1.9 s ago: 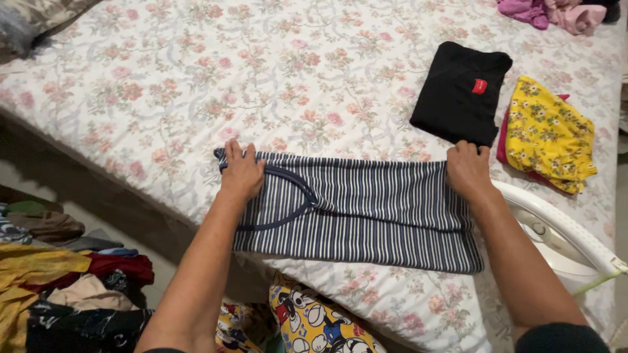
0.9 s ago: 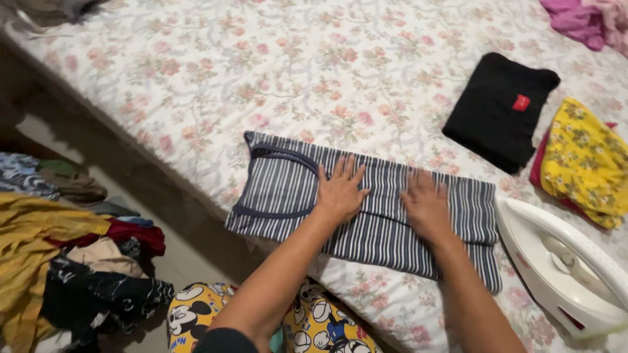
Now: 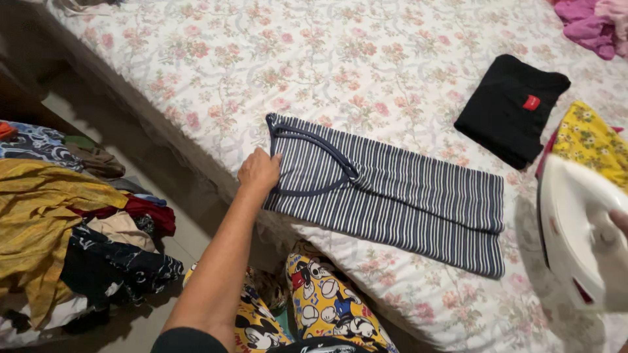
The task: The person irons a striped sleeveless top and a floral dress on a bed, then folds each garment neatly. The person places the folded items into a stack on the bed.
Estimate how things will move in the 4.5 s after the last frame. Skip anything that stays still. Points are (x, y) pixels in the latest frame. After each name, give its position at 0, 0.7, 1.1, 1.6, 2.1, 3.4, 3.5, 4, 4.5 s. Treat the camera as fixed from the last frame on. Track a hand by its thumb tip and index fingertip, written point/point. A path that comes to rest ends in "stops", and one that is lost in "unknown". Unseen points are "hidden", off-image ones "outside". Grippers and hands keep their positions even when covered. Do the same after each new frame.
navy and white striped sleeveless top: (385, 196) (385, 196) (385, 196) (385, 196) (385, 196) (374, 176) (380, 172) (389, 179) (385, 189)
white and green clothes iron: (587, 233) (387, 180) (486, 217) (390, 186) (323, 134) (378, 217) (354, 214) (279, 176) (265, 202)
left hand: (279, 155)/(261, 157) (367, 194)/(353, 162) (363, 196)/(354, 174) (339, 185)/(331, 167) (329, 187)/(302, 161) (267, 180)/(264, 179) (264, 181)/(260, 176) (258, 186)/(254, 175) (257, 186)/(253, 177)
right hand: (559, 229)/(570, 222) (380, 154)/(393, 141) (485, 186)/(500, 179) (392, 160)/(399, 147) (318, 111)/(329, 94) (391, 189)/(395, 170) (369, 194)/(375, 173) (280, 146)/(299, 144) (261, 176)/(280, 169)

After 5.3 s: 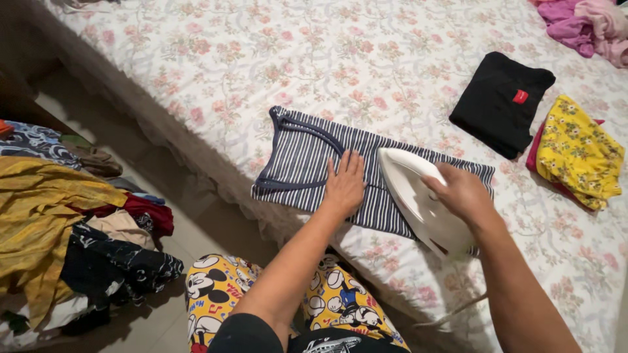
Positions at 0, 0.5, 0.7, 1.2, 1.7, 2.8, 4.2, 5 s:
navy and white striped sleeveless top: (373, 184) (373, 184) (373, 184) (373, 184) (373, 184) (340, 168) (381, 191) (386, 190)
white and green clothes iron: (428, 201) (407, 187) (435, 191) (492, 224) (547, 234) (553, 226) stops
left hand: (365, 181)/(360, 159) (364, 185)/(356, 157) (362, 186)/(355, 158) (366, 196)/(367, 167) (389, 214)/(390, 185) (296, 136)/(318, 140) (355, 157)/(342, 148) (374, 176)/(370, 152)
right hand: (424, 176)/(432, 169) (404, 159)/(411, 152) (433, 166)/(443, 159) (497, 199)/(508, 200) (556, 207)/(573, 215) (348, 149)/(356, 129) (410, 184)/(418, 168) (431, 190)/(421, 190)

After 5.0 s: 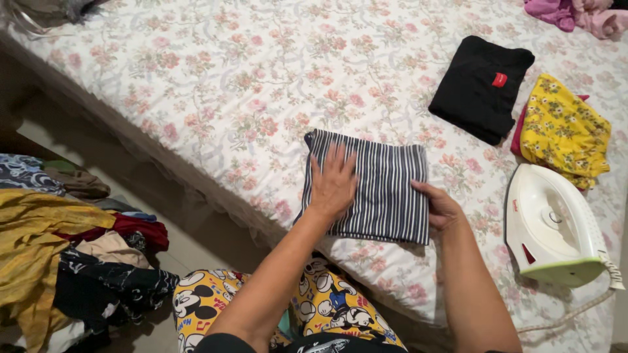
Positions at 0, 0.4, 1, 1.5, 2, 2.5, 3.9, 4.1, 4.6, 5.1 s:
navy and white striped sleeveless top: (368, 188) (411, 165) (598, 92) (559, 118) (545, 116) (551, 119) (562, 125) (579, 102) (397, 159) (394, 166)
yellow floral garment: (565, 129) (565, 129) (565, 129) (565, 129) (565, 129) (565, 129) (539, 126) (576, 101) (419, 137) (413, 149)
left hand: (352, 176)/(346, 151) (359, 165)/(348, 144) (439, 208)/(433, 182) (452, 210)/(445, 183) (467, 229)/(464, 204) (470, 230)/(466, 206) (464, 210)/(453, 186) (446, 192)/(434, 174) (346, 152)/(376, 147) (357, 166)/(357, 149)
right hand: (413, 183)/(404, 183) (458, 160)/(441, 156) (593, 112)/(586, 107) (562, 140)/(556, 138) (591, 127)/(580, 126) (573, 144)/(556, 149) (563, 128)/(552, 129) (581, 105)/(589, 97) (405, 203)/(389, 177) (425, 162)/(441, 158)

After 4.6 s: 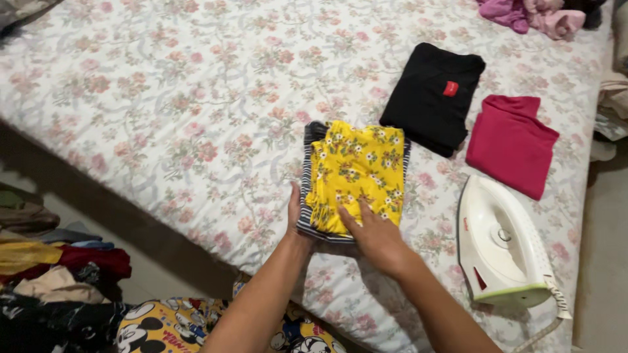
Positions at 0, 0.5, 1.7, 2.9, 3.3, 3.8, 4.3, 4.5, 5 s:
navy and white striped sleeveless top: (351, 186) (353, 189) (358, 189) (434, 165) (613, 63) (537, 130) (538, 127) (539, 122) (527, 140)
yellow floral garment: (357, 176) (356, 187) (440, 79) (441, 91) stops
left hand: (295, 179)/(329, 173) (312, 190)/(314, 171) (313, 180)/(307, 160) (342, 154)/(373, 164) (396, 202)/(412, 213) (406, 216)/(416, 228) (422, 212)/(432, 225) (416, 209)/(430, 225) (413, 213)/(428, 227)
right hand: (359, 235)/(342, 206) (384, 187)/(402, 181) (472, 81)/(470, 80) (481, 161)/(474, 158) outside (512, 176)/(510, 156) (510, 154)/(511, 139) (518, 157)/(515, 141) (532, 199)/(535, 166)

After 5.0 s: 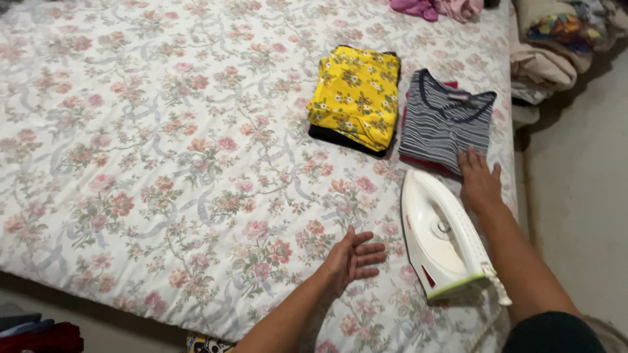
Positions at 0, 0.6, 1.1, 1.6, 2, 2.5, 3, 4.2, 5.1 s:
white and green clothes iron: (444, 233) (444, 233) (444, 233) (444, 233) (444, 233) (429, 267) (425, 315) stops
navy leaf-print floral dress: hidden outside outside outside (338, 239) (286, 237) (301, 256) (296, 302) (269, 236)
left hand: (350, 228)/(370, 236) (464, 322)/(475, 340) outside (471, 331)/(482, 323) (236, 244)/(274, 235) (190, 240)/(205, 248) (271, 301)/(267, 273) (247, 343)/(252, 328) (133, 255)/(133, 242)
right hand: (463, 184)/(460, 151) (554, 342)/(556, 332) outside outside (355, 331)/(355, 309) (437, 252)/(453, 235) (343, 244)/(346, 218) (284, 299)/(282, 286) (386, 232)/(394, 220)

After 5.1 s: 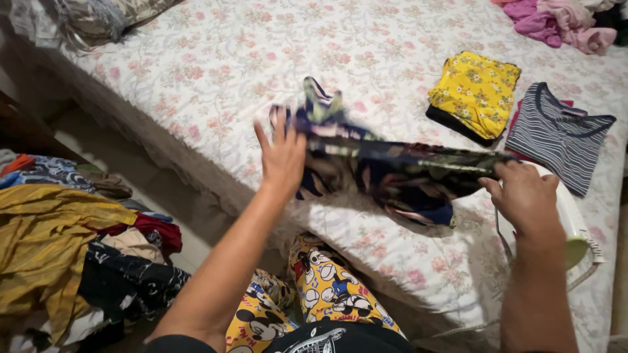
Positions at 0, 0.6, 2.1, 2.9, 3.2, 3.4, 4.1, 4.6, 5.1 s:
navy leaf-print floral dress: (383, 167) (372, 177) (397, 184) (348, 194) (345, 204) (344, 204) (363, 193) (366, 192) (369, 193)
left hand: (296, 143)/(298, 135) (291, 148)/(293, 148) (311, 137)/(292, 126) (257, 138)/(257, 145) (294, 202)/(286, 204) (311, 216)/(303, 215) (299, 187)/(284, 177) (309, 191)/(305, 196) (327, 173)/(328, 180)
right hand: (489, 179)/(499, 170) (472, 182)/(476, 177) (533, 153)/(538, 160) (416, 235)/(403, 222) (388, 174)/(388, 171) (374, 179)/(376, 179) (437, 225)/(439, 231) (401, 209)/(413, 215) (402, 210)/(412, 213)

